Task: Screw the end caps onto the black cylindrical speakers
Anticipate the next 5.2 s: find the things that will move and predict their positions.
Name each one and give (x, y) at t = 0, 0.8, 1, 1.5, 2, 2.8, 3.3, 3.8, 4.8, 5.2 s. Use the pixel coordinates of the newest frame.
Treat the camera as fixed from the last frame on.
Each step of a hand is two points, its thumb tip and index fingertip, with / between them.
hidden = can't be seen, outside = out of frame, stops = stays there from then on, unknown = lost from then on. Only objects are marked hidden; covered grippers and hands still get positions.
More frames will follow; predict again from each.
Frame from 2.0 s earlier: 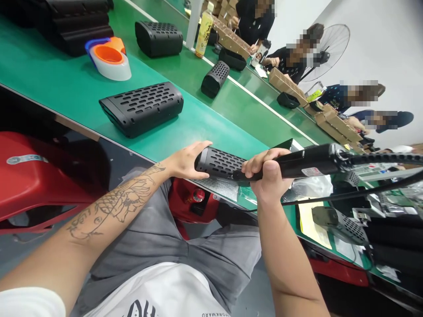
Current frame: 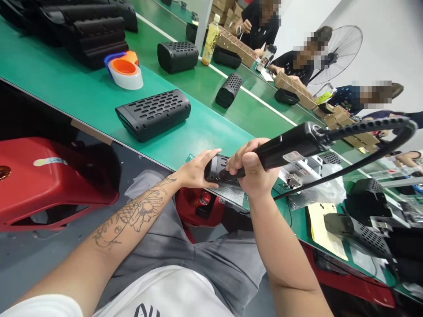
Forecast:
black corded electric screwdriver: (274, 152) (347, 165) (388, 164) (367, 179) (380, 191) (346, 198) (334, 193) (377, 186) (322, 172) (308, 172)
black cylindrical slotted speaker: (226, 170) (242, 169) (271, 132) (288, 111) (279, 124) stops
black cylindrical slotted speaker: (229, 91) (229, 91) (229, 91) (229, 91) (249, 93) (241, 180) (239, 178) (240, 177) (234, 176) (232, 176)
left hand: (217, 188)/(222, 150) (213, 180)/(216, 150) (230, 147)/(223, 121) (262, 120)/(255, 103) (233, 105)/(219, 87) (206, 185)/(218, 158) (207, 186)/(218, 156) stops
right hand: (244, 152)/(247, 155) (332, 164)/(296, 154) (379, 148)/(355, 156) (346, 167)/(338, 174) (362, 178)/(353, 181) (323, 187)/(312, 187) (295, 187)/(294, 190) (357, 170)/(337, 174) (308, 171)/(286, 165) (280, 172)/(275, 170)

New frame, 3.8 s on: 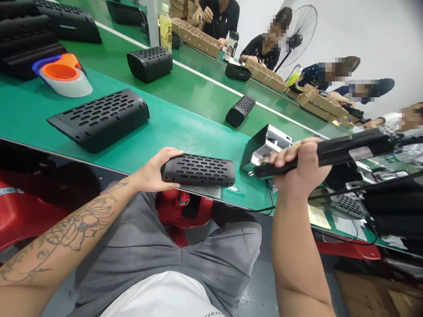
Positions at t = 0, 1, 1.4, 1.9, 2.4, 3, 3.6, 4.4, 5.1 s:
black corded electric screwdriver: (324, 153) (255, 149) (247, 152) (243, 153) (315, 140) (306, 152) (206, 143) (281, 149) (322, 154)
left hand: (180, 185)/(184, 153) (183, 185)/(186, 153) (183, 186)/(186, 154) (184, 186)/(186, 154) (184, 185)/(185, 154) (186, 186)/(187, 154) (189, 188)/(189, 155) (192, 194)/(178, 166) (204, 184)/(216, 157)
right hand: (303, 140)/(293, 149) (232, 151)/(232, 148) (214, 157)/(226, 156) (209, 167)/(221, 160) (303, 124)/(295, 137) (302, 141)/(278, 142) (168, 147)/(190, 147) (240, 148)/(235, 142) (311, 140)/(304, 149)

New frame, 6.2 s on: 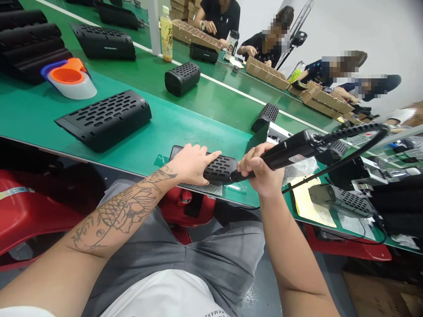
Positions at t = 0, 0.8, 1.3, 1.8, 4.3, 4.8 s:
black corded electric screwdriver: (279, 155) (313, 147) (255, 138) (232, 137) (204, 137) (202, 135)
left hand: (206, 182)/(218, 154) (201, 182)/(216, 153) (200, 182)/(211, 155) (201, 180)/(206, 161) unknown
right hand: (249, 158)/(254, 159) (301, 132)/(299, 144) (221, 136)/(233, 141) (191, 152)/(210, 152) (160, 156)/(181, 159) (161, 152)/(181, 146)

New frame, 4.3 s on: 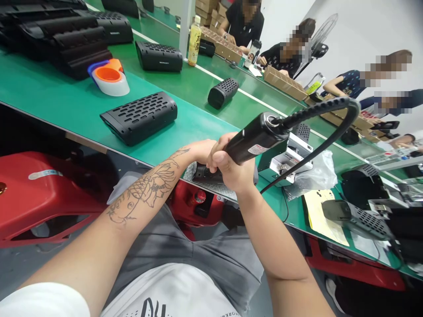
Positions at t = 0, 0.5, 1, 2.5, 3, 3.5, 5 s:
black corded electric screwdriver: (248, 144) (244, 142) (247, 145) (363, 169) (362, 184) (318, 173) (343, 167)
black cylindrical slotted speaker: (223, 92) (223, 92) (223, 92) (231, 95) (222, 172) (222, 173) (224, 170)
right hand: (215, 157)/(215, 161) (212, 154)/(215, 149) (212, 159)/(222, 155) (377, 174)/(344, 155) (388, 193)/(327, 167) (312, 178)/(287, 171) (359, 160)/(311, 153)

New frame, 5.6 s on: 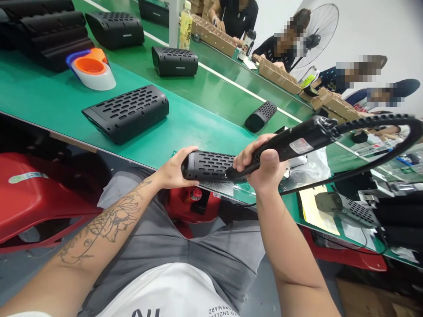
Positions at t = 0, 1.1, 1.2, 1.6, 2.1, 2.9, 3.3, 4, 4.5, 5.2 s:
black corded electric screwdriver: (283, 148) (336, 142) (342, 143) (336, 157) (265, 140) (242, 148) (336, 144) (346, 168) (308, 156) (317, 155)
left hand: (197, 183)/(198, 148) (198, 180)/(199, 148) (198, 181)/(199, 149) (199, 180)/(199, 148) (202, 182)/(203, 149) (203, 182)/(199, 148) (213, 219)/(222, 198) (214, 177)/(226, 152) stops
right hand: (266, 147)/(257, 146) (332, 128)/(311, 135) (336, 128)/(324, 139) (339, 143)/(317, 147) (249, 140)/(234, 135) (214, 159)/(218, 151) (331, 126)/(320, 136) (346, 161)/(313, 155) (293, 153)/(281, 153) (310, 145)/(296, 146)

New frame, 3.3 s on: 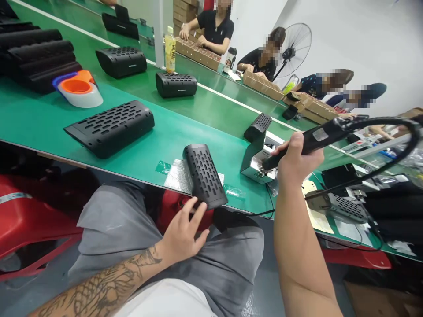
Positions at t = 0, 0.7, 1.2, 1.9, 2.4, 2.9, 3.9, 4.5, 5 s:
black corded electric screwdriver: (307, 144) (308, 166) (278, 157) (288, 155) (307, 156) (301, 155) (287, 162) (257, 157) (251, 155)
left hand: (203, 227)/(208, 204) (202, 184)/(213, 158) (203, 183)/(213, 159) (204, 185)/(214, 157) (212, 166)/(205, 158) (210, 173)/(218, 166) (208, 172)/(215, 176) (196, 174)/(212, 171) (197, 174)/(213, 171)
right hand: (299, 128)/(292, 138) (304, 159)/(283, 156) (261, 155)/(257, 156) (278, 147)/(270, 148) (300, 144)/(297, 151) (291, 146)/(275, 142) (307, 156)/(277, 148) (237, 156)/(236, 152) (225, 158)/(225, 153)

